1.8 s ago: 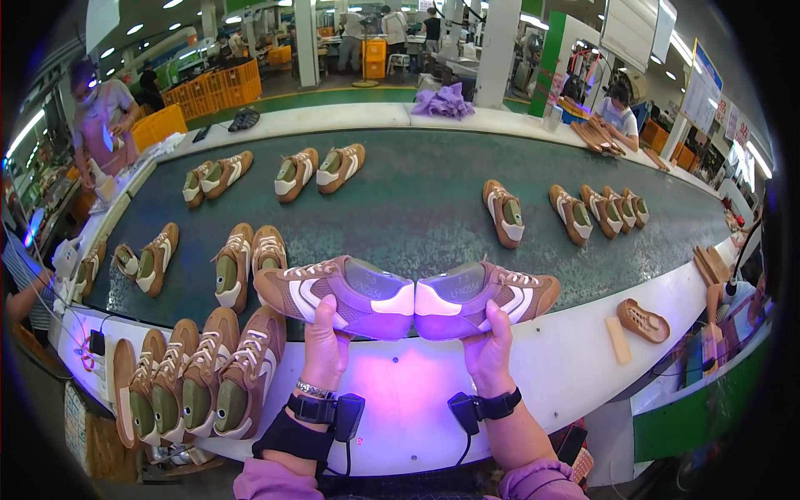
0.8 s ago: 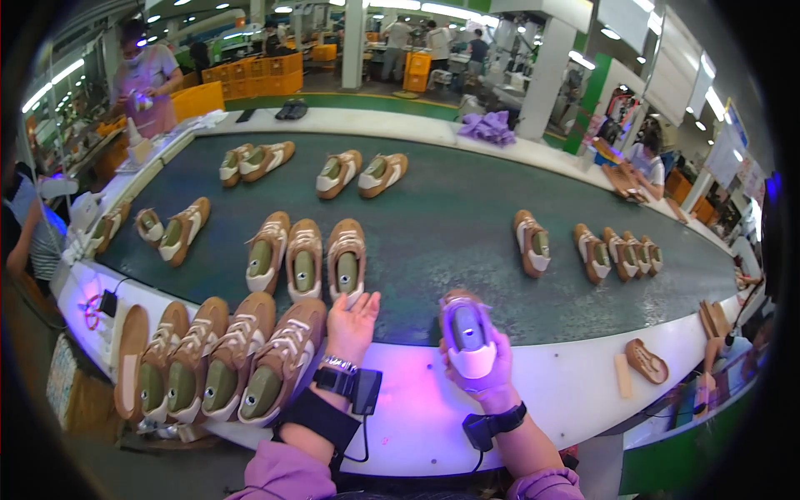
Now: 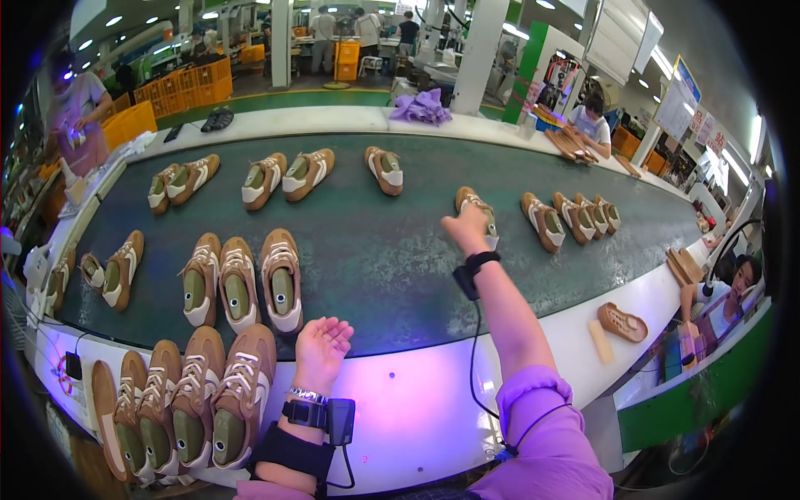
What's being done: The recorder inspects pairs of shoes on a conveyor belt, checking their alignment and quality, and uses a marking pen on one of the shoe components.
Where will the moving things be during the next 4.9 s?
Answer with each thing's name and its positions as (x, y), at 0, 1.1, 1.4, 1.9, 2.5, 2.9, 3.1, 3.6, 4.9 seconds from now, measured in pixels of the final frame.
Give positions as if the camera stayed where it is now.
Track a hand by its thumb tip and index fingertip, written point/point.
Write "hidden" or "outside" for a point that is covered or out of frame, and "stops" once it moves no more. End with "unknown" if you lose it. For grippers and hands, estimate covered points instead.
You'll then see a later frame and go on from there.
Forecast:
brown sneaker with white stripes: (476, 215) (410, 320) (385, 345) (423, 342) (439, 345) (444, 341) (459, 339) (475, 344) (492, 321)
brown sneaker with white stripes: (242, 395) (242, 395) (242, 395) (242, 395) (311, 407) (321, 395) (374, 339) (393, 346) (346, 327)
left hand: (321, 318)/(334, 322) (384, 314)/(403, 311) (395, 342)/(406, 302) (271, 395)/(222, 367) (300, 405)/(270, 383) (323, 397)/(322, 375) (353, 374)/(361, 327) (365, 365)/(393, 342) (335, 329)/(346, 315)
right hand: (449, 221)/(461, 219) (449, 349)/(427, 332) (426, 386)/(400, 350) (449, 375)/(415, 339) (444, 379)/(417, 335) (447, 380)/(422, 327) (478, 366)/(458, 308) (489, 362)/(436, 333) (498, 321)/(476, 312)

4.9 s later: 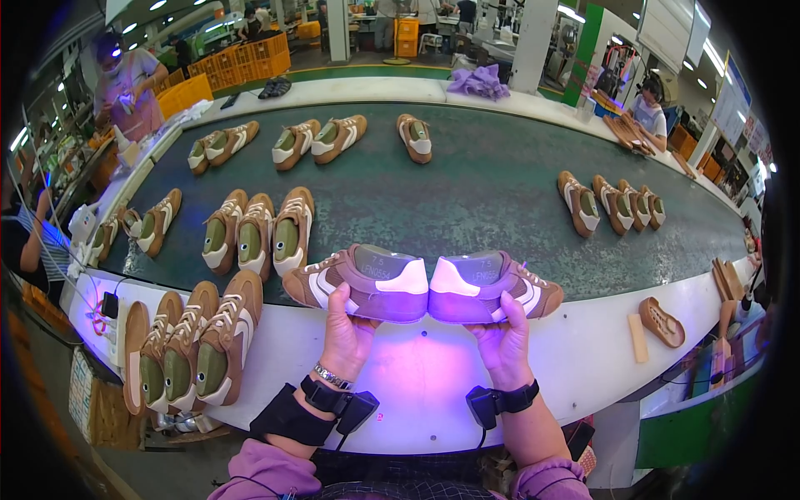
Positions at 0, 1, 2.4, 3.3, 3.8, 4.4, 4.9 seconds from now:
brown sneaker with white stripes: (494, 289) (500, 291) (474, 305) (469, 306) (466, 307) (497, 297) (479, 310)
brown sneaker with white stripes: (358, 284) (356, 286) (283, 359) stops
brown sneaker with white stripes: (160, 351) (160, 351) (160, 351) (167, 353) (108, 375) (418, 255) (416, 284)
left hand: (342, 282)/(359, 272) (348, 283)/(357, 269) (141, 380)/(152, 369) (165, 373)/(157, 349) (116, 434)/(129, 369) (426, 338)/(376, 263) (388, 323)/(419, 293)
right hand: (507, 294)/(488, 282) (506, 295)/(487, 291) (500, 292)/(466, 288) (497, 295)/(461, 293) (500, 304)/(452, 296) (527, 325)/(482, 285) (511, 316)/(469, 293)

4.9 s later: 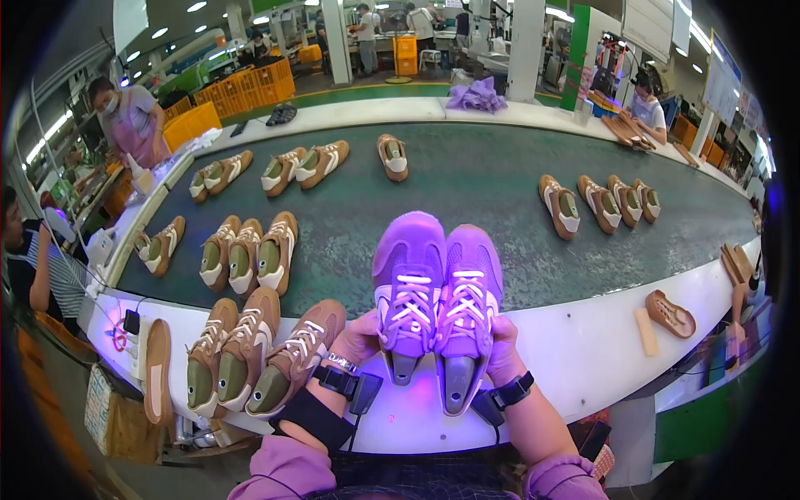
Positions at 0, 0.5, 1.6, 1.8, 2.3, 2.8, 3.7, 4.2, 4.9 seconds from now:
brown sneaker with white stripes: (466, 315) (510, 294) (507, 296) (508, 300) (508, 297) (482, 304) (430, 139) (404, 144) (404, 144)
brown sneaker with white stripes: (409, 295) (373, 293) (372, 291) (369, 294) (364, 294) (307, 234) (293, 257) stops
brown sneaker with white stripes: (559, 206) (559, 206) (559, 206) (559, 206) (559, 206) (559, 206) (559, 206) (536, 189) (506, 229)
left hand: (382, 329)/(413, 303) (360, 294)/(369, 278) (363, 291)/(374, 280) (362, 294)/(371, 280) (357, 293)/(364, 280) (288, 246)/(324, 229) (347, 277)/(365, 277) (371, 290)/(388, 293) (385, 284)/(399, 289)
right hand: (495, 319)/(458, 300) (528, 291)/(513, 270) (519, 295)/(503, 281) (518, 298)/(502, 283) (511, 298)/(499, 283) (505, 300)/(474, 282) (437, 138)/(418, 145) (536, 195)/(548, 194) (509, 237)/(497, 239)

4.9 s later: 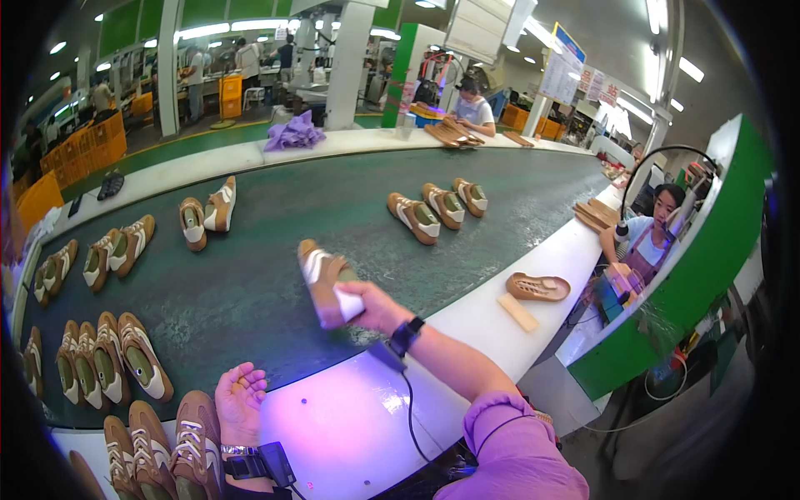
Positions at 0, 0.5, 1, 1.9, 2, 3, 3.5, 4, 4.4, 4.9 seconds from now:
brown sneaker with white stripes: (198, 446) (198, 446) (206, 436) (246, 451) (245, 451) (295, 377) (247, 376) stops
brown sneaker with white stripes: (330, 285) (294, 399) (316, 381) (334, 382) (332, 382) (352, 362) (358, 345) (364, 347) stops
left hand: (232, 367)/(248, 368) (238, 381)/(278, 362) (216, 473)/(173, 446) (257, 464)/(252, 446) (255, 464)/(250, 443) (269, 399)/(299, 376) (227, 385)/(237, 364) (233, 388)/(239, 371) stops
right hand: (339, 285)/(329, 288) (322, 422)/(285, 387) (360, 390)/(310, 369) (348, 401)/(315, 372) (347, 401)/(314, 371) (369, 364)/(345, 360) (376, 344)/(355, 330) (373, 342)/(355, 339) stops

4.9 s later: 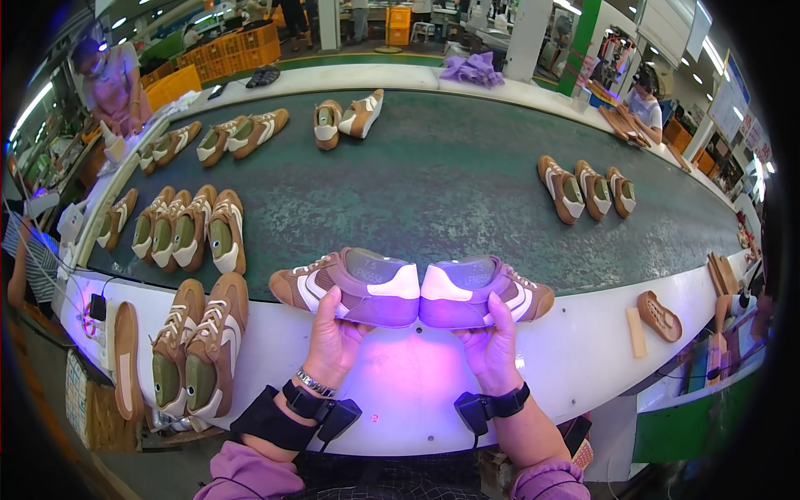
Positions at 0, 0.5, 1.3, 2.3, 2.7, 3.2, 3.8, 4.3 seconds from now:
brown sneaker with white stripes: (346, 287) (346, 288) (349, 280) (261, 232) stops
brown sneaker with white stripes: (485, 294) (485, 295) (484, 302) (380, 117) stops
brown sneaker with white stripes: (560, 189) (560, 189) (560, 189) (560, 189) (550, 185) (547, 191) (464, 242) (369, 287)
left hand: (335, 289)/(348, 277) (334, 286)/(349, 276) (312, 260)/(339, 246) (266, 265)/(297, 267) (284, 269)/(297, 269) (292, 270)/(302, 269) (335, 269)/(342, 258) (376, 342)/(385, 271)
right hand: (498, 295)/(476, 284) (496, 295)/(475, 285) (502, 299)/(482, 281) (341, 159)/(330, 177) (553, 190)/(567, 188) (549, 204)/(560, 201) (491, 265)/(480, 258) (406, 376)/(407, 276)

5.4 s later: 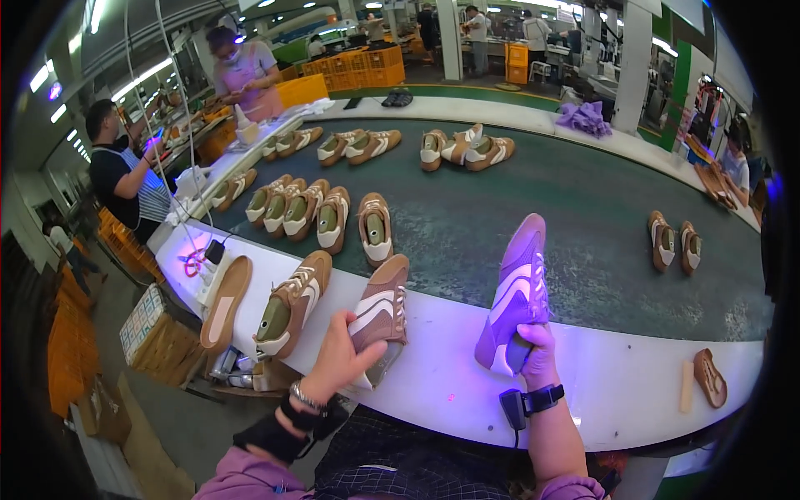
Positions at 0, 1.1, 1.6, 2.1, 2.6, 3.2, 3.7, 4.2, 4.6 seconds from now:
brown sneaker with white stripes: (516, 295) (531, 284) (511, 314) (552, 290) (555, 286) (557, 287) (560, 290) (558, 291) (520, 305)
brown sneaker with white stripes: (379, 321) (479, 289) (471, 299) (444, 272) (445, 277) (448, 277) (445, 276) (445, 278) (395, 229)
left hand: (380, 351)/(353, 314) (454, 309)/(485, 301) (461, 288)/(491, 297) (433, 272)/(447, 267) (435, 278)/(448, 275) (438, 279)/(450, 276) (437, 280)/(451, 276) (435, 276)/(448, 270) (373, 239)/(400, 239)
right hand: (522, 327)/(516, 297) (568, 326)/(545, 292) (550, 336)/(528, 319) (572, 305)/(568, 291) (569, 306)/(561, 297) (569, 307)/(561, 299) (566, 311)/(560, 300) (565, 314)/(561, 303) (559, 313)/(520, 306)

